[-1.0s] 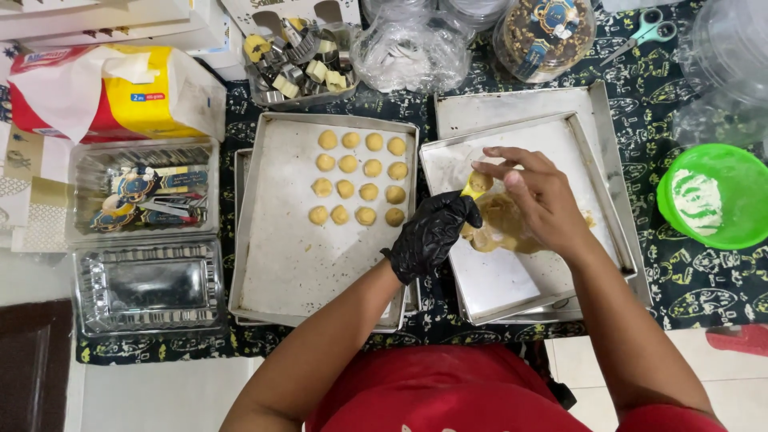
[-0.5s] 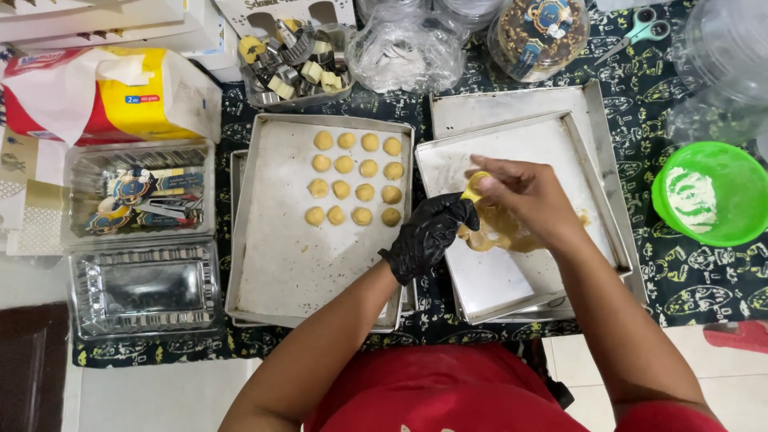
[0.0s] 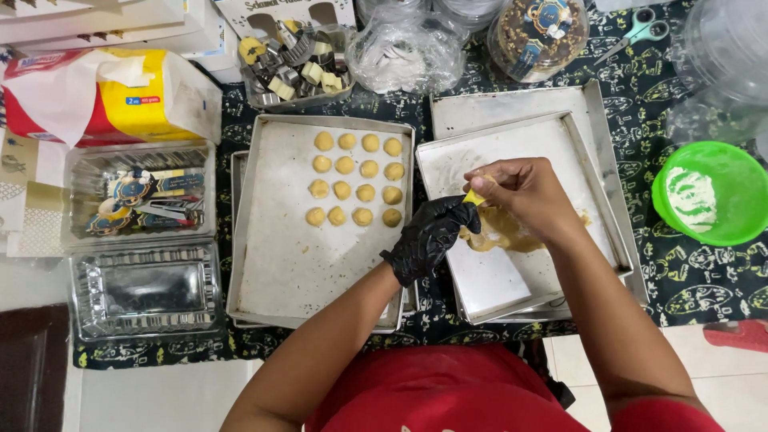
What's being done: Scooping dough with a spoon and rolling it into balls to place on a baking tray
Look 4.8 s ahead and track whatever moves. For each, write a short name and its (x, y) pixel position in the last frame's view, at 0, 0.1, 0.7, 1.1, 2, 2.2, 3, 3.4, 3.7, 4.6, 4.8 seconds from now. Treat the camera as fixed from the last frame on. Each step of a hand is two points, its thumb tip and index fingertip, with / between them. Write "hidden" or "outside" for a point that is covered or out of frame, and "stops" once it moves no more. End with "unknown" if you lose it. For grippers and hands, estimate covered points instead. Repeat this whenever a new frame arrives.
left hand: (423, 178)/(449, 183) (422, 177)/(448, 182) (418, 175)/(444, 180) (416, 175)/(441, 178) (416, 171)/(441, 174) (414, 173)/(438, 176) (411, 169)/(435, 170) (408, 167)/(432, 168) stops
right hand: (472, 183)/(470, 175) (471, 178)/(468, 170) (473, 189)/(483, 169) (501, 169)/(502, 162) (462, 194)/(470, 174) (472, 189)/(476, 178) (511, 196)/(507, 190) (502, 205)/(468, 164) (520, 202)/(467, 170) (481, 206)/(478, 181) (482, 204)/(476, 182)

